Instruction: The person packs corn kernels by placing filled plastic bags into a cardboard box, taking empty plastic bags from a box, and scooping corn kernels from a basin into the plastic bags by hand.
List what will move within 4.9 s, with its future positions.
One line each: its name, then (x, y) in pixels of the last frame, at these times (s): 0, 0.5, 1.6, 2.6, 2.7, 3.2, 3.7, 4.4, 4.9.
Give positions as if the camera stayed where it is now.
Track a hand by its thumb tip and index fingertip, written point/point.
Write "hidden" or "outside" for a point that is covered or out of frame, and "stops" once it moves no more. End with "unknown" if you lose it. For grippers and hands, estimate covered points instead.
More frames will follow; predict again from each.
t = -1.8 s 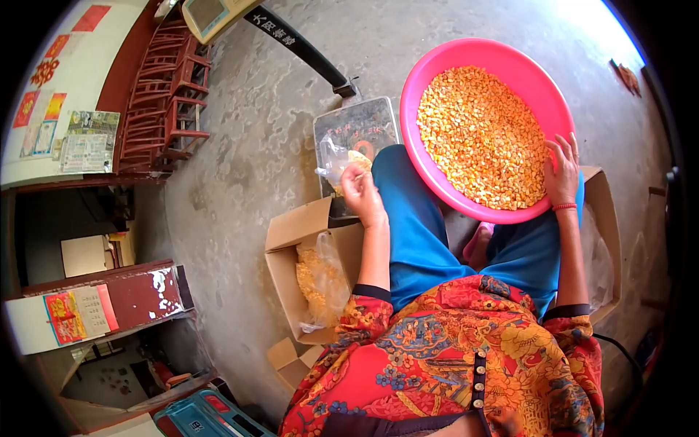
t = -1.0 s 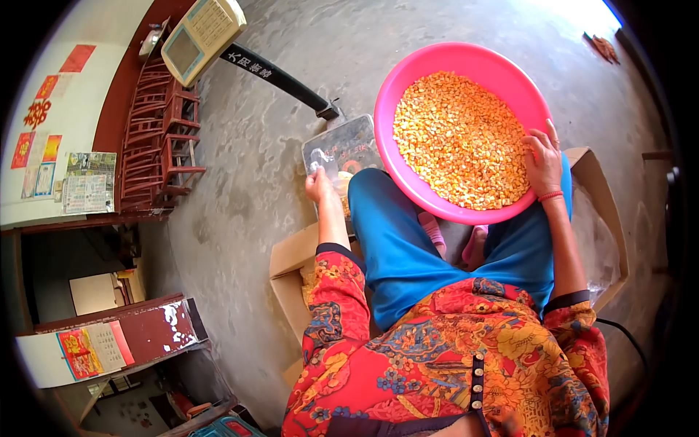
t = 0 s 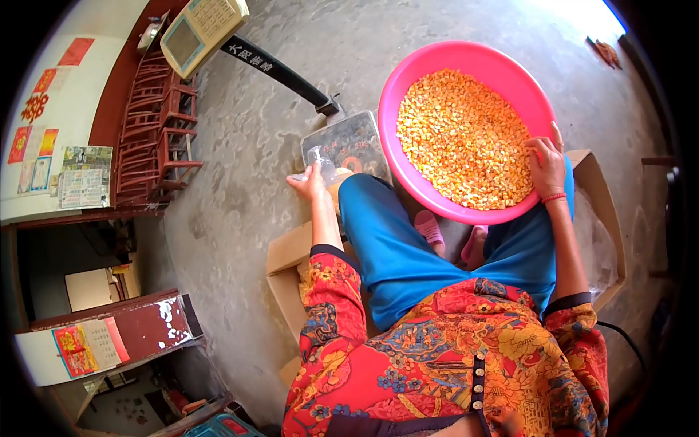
clear plastic bag of corn kernels: (333, 178) (335, 167) (336, 177) (317, 108) (381, 104) (481, 167) (463, 186) (475, 189) (463, 170)
left hand: (319, 163)/(289, 178) (322, 162)/(295, 169) (334, 170)/(319, 166) (131, 58)/(138, 49) (209, 22)/(206, 18) (485, 112)/(483, 87) (413, 166)/(418, 168) (468, 179)/(474, 191) (545, 141)/(539, 159)
right hand: (536, 150)/(532, 146) (536, 151)/(532, 146) (536, 151)/(532, 147) (535, 155)/(531, 146) (531, 157)/(528, 144) (486, 131)/(480, 87) (543, 254)/(525, 252) (466, 195)/(466, 188) (442, 160)/(441, 153)

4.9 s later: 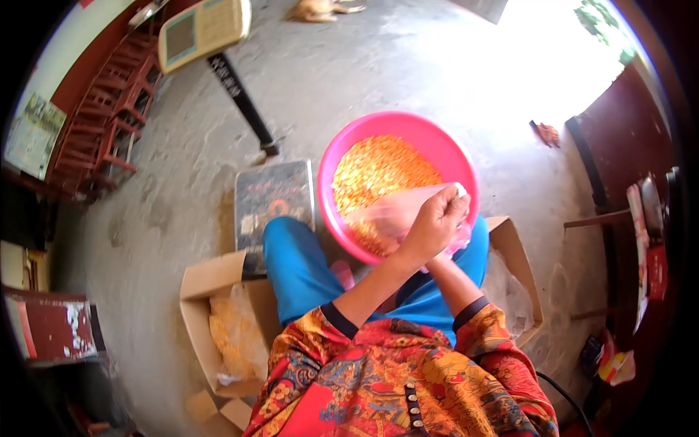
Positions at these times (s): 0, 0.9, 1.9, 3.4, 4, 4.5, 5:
clear plastic bag of corn kernels: (391, 219) (420, 222) (395, 217) (408, 208) (373, 215) (172, 326) (213, 330)
left hand: (466, 199)/(459, 212) (419, 158)/(418, 170) (374, 181)/(365, 182) (415, 212)/(400, 146) (371, 208)/(372, 184) (195, 288)/(201, 285) (206, 307)/(202, 307)
right hand: (373, 209)/(373, 204) (388, 184)/(379, 184) (435, 144)/(421, 146) (432, 167)/(423, 162) (410, 243)/(395, 211) (384, 192)/(369, 192) (361, 204)/(350, 202)

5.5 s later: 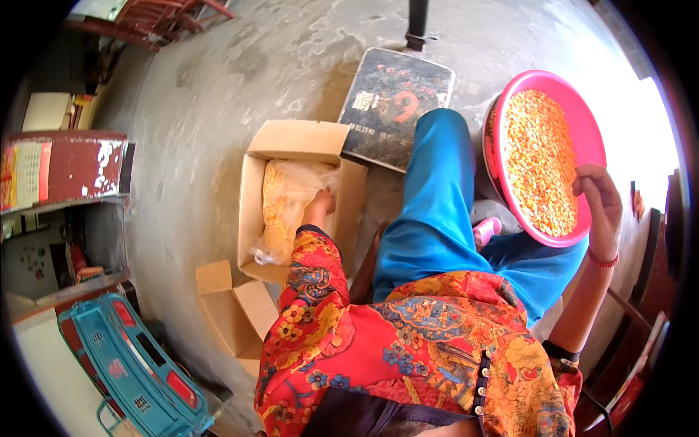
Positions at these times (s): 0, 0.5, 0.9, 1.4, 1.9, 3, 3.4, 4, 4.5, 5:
clear plastic bag of corn kernels: (297, 202) (302, 188) (323, 211) stops
thin clear plastic bag: hidden hidden hidden (536, 307) (530, 298) (612, 277) (605, 213) (574, 171) (576, 164) (565, 218)
left hand: (329, 200)/(332, 188) (329, 193)/(327, 193) (314, 185)/(314, 171) (337, 99)/(337, 89) (509, 110)/(516, 107) (568, 185)/(577, 151) (587, 170)/(588, 147) (543, 197)/(545, 194) (555, 180)/(558, 173) (549, 178)/(549, 162)
right hand: (587, 180)/(580, 171) (615, 213)/(610, 206) (612, 265)/(612, 259) (526, 297)/(524, 294) (518, 284)/(519, 279) (608, 295)/(609, 286) (590, 254)/(592, 256) (595, 206)/(592, 191) (587, 205)/(585, 202) (591, 205)/(586, 207)

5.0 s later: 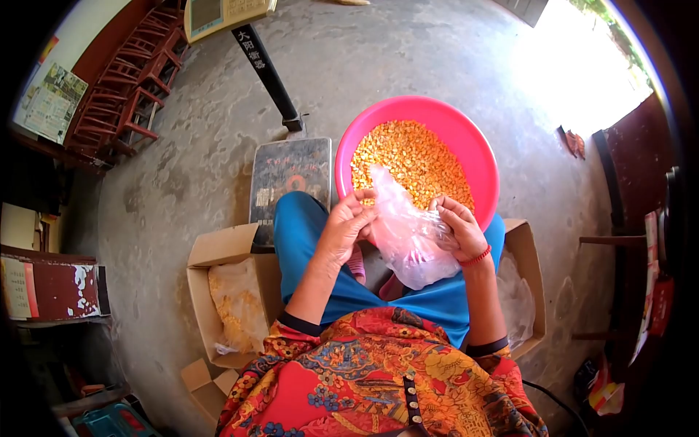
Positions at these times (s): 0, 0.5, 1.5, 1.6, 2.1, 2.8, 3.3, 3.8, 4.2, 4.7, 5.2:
thin clear plastic bag: (410, 235) (415, 241) (414, 213) (413, 216) (419, 222) (422, 215) (423, 212) (422, 200) (407, 206) (404, 203) (411, 207)
left hand: (376, 211)/(377, 195) (399, 208)/(405, 196) (372, 189)/(382, 189) (371, 186)/(383, 185) (373, 188)/(387, 192) (401, 209)/(405, 203) (403, 203)/(408, 166) (412, 203)/(416, 180) (372, 194)/(385, 178) (386, 186)/(387, 172) (385, 195)/(390, 180)
right hand: (439, 207)/(434, 211) (422, 230)/(422, 204) (452, 231)/(449, 219) (462, 224)/(458, 212) (469, 223)/(466, 198) (420, 222)/(415, 220) (403, 235)/(401, 205) (404, 224)/(399, 190) (413, 224)/(404, 205) (395, 211)/(391, 187) (421, 150)/(417, 139)

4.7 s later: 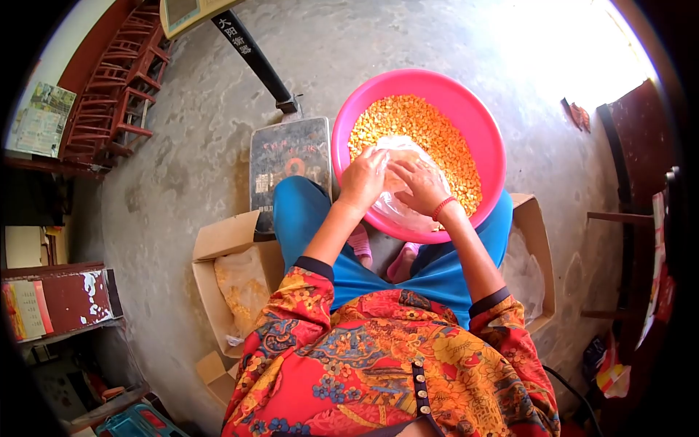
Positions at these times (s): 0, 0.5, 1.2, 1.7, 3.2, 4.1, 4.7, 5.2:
right hand: (397, 192)/(392, 166) (422, 126)/(416, 115) (451, 125)/(443, 127) (402, 142)/(396, 149) (454, 126)/(450, 133) (444, 144)/(445, 134) (443, 138)/(441, 145) (458, 120)/(454, 126)

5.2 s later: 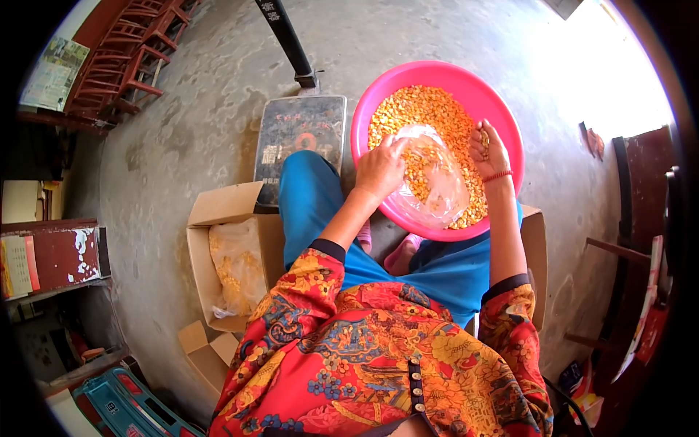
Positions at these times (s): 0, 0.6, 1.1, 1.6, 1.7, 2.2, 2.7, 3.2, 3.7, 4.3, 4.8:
right hand: (484, 121)/(479, 127) (465, 132)/(465, 128) (447, 153)/(449, 148) (472, 136)/(467, 140) (472, 135)/(468, 140) (449, 114)/(441, 123) (465, 132)/(465, 131) (451, 147)/(451, 147) (480, 131)/(475, 134) (455, 125)/(449, 125) (444, 153)/(448, 150)

